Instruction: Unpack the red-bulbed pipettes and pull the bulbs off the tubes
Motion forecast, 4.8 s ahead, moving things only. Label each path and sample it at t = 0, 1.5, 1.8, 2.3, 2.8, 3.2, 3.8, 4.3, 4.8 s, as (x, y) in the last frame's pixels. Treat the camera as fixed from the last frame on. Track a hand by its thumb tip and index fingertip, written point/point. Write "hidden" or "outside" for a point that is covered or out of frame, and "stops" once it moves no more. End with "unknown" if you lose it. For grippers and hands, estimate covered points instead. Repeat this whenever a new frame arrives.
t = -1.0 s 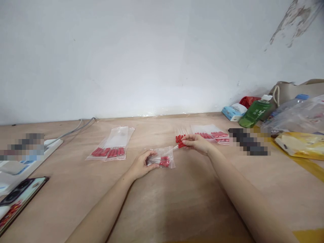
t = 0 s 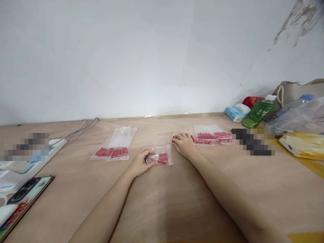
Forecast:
clear zip bag: (160, 155) (157, 155) (159, 155) (161, 156) (159, 154) (153, 150) hidden hidden hidden
bunch of red-bulbed pipettes: (159, 158) (161, 156) (167, 156) (171, 156) (175, 154) (187, 139) (178, 135) (176, 136) hidden
left hand: (158, 162)/(155, 154) (159, 162)/(162, 152) (157, 159)/(161, 151) (157, 160)/(162, 151) (155, 158)/(158, 150) (152, 154)/(151, 150) unknown
right hand: (174, 142)/(173, 141) (167, 161)/(163, 151) (168, 160)/(165, 155) (173, 161)/(171, 156) (179, 158)/(176, 153) (189, 141)/(188, 137) (179, 136)/(174, 134) (171, 142)/(172, 140) (174, 142)/(169, 141)

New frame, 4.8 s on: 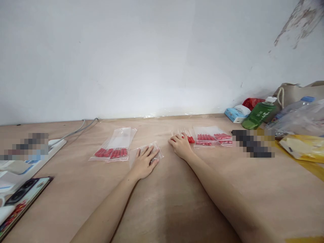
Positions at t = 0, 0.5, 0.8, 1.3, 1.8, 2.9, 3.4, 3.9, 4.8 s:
clear zip bag: hidden (148, 154) (145, 154) (149, 160) (119, 137) stops
clear zip bag: (120, 150) (120, 150) (120, 150) (120, 150) (120, 150) (156, 154) stops
right hand: (174, 143)/(169, 143) (172, 144)/(171, 142) (163, 168)/(158, 159) (176, 166)/(172, 160) (177, 164)/(174, 160) (177, 164)/(172, 160) (175, 163)/(168, 162) (169, 161)/(168, 164) (168, 163)/(165, 164)

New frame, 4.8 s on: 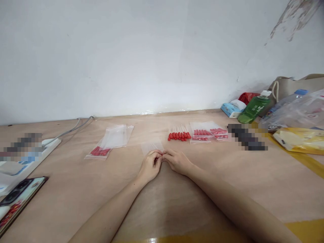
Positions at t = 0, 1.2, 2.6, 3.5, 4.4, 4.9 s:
clear zip bag: (153, 150) (159, 158) (158, 156) (151, 154) stops
bunch of red-bulbed pipettes: hidden (159, 156) (159, 155) (183, 128) (168, 135) (165, 136)
bunch of red-bulbed pipettes: hidden (159, 162) (157, 160) (152, 157) stops
left hand: (161, 157)/(164, 159) (158, 165)/(157, 152) (157, 162)/(158, 154) (148, 159)/(148, 151) stops
right hand: (165, 159)/(162, 160) (169, 169)/(166, 150) (164, 164)/(162, 154) (186, 130)/(187, 126) (165, 141)/(164, 139) (165, 140)/(165, 138)

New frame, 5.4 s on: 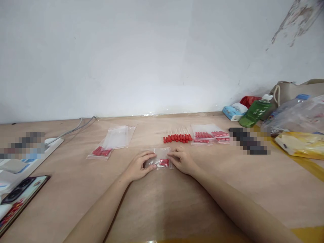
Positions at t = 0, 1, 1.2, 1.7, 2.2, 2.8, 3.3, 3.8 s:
bunch of red-bulbed pipettes: (160, 163) (160, 162) (161, 159) (164, 156) (179, 146) (170, 133) (168, 136) hidden
left hand: (155, 165)/(157, 155) (155, 163)/(159, 153) (155, 164)/(159, 153) (155, 165)/(159, 153) (154, 166)/(155, 156) (161, 167)/(165, 155) unknown
right hand: (171, 157)/(167, 156) (167, 164)/(163, 164) (169, 160)/(163, 158) (171, 157)/(165, 155) (185, 143)/(182, 142) (170, 133)/(166, 131) (165, 138)/(164, 139) (179, 150)/(177, 147)

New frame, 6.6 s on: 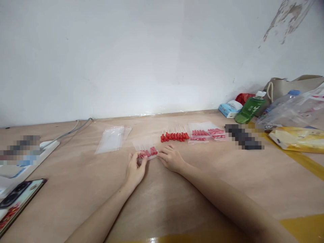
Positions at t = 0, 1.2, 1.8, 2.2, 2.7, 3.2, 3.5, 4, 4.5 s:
clear zip bag: (145, 150) (146, 151) (146, 151) (146, 150) (146, 152) (152, 159) (160, 156) (165, 160) (169, 157)
bunch of red-bulbed pipettes: hidden hidden hidden hidden hidden hidden (157, 161) (161, 163) (164, 163)
left hand: (147, 157)/(145, 155) (153, 160)/(155, 159) (152, 160)/(154, 161) (152, 158)/(154, 160) (148, 156)/(150, 158) (139, 154)/(141, 153) (147, 153)/(146, 153) (155, 157)/(159, 153) (156, 157)/(156, 152)
right hand: (159, 155)/(157, 157) (160, 157)/(157, 159) (159, 159)/(154, 161) (157, 159)/(154, 160) (153, 162)/(152, 163) (161, 159)/(158, 146) (169, 151)/(169, 150) (172, 153)/(171, 152) (174, 149)/(175, 147)

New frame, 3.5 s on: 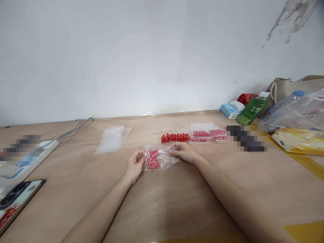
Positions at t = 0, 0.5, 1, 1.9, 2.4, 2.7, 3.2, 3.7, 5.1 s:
clear zip bag: (161, 157) (166, 161) (170, 159) (169, 157) (169, 157) (169, 157) (170, 159) (169, 158) (167, 158)
bunch of red-bulbed pipettes: (157, 155) (161, 156) (157, 155) (154, 135) (161, 137) stops
bunch of red-bulbed pipettes: (158, 163) (161, 165) (165, 165) (165, 162) (165, 162) (165, 162) (166, 164) (166, 161) (151, 159)
left hand: (147, 154)/(147, 154) (155, 158)/(160, 154) (156, 158)/(156, 153) (153, 140)/(156, 136) (160, 142)/(162, 135) (151, 148)/(153, 145) (155, 162)/(160, 156) (157, 164)/(162, 154) (149, 159)/(152, 152)
right hand: (169, 152)/(170, 151) (173, 154)/(171, 153) (175, 150)/(176, 148) (177, 152)/(177, 150) (177, 151)/(177, 150) (177, 153)/(178, 144) (179, 168)/(176, 149) (176, 163)/(178, 153) (175, 163)/(178, 153)

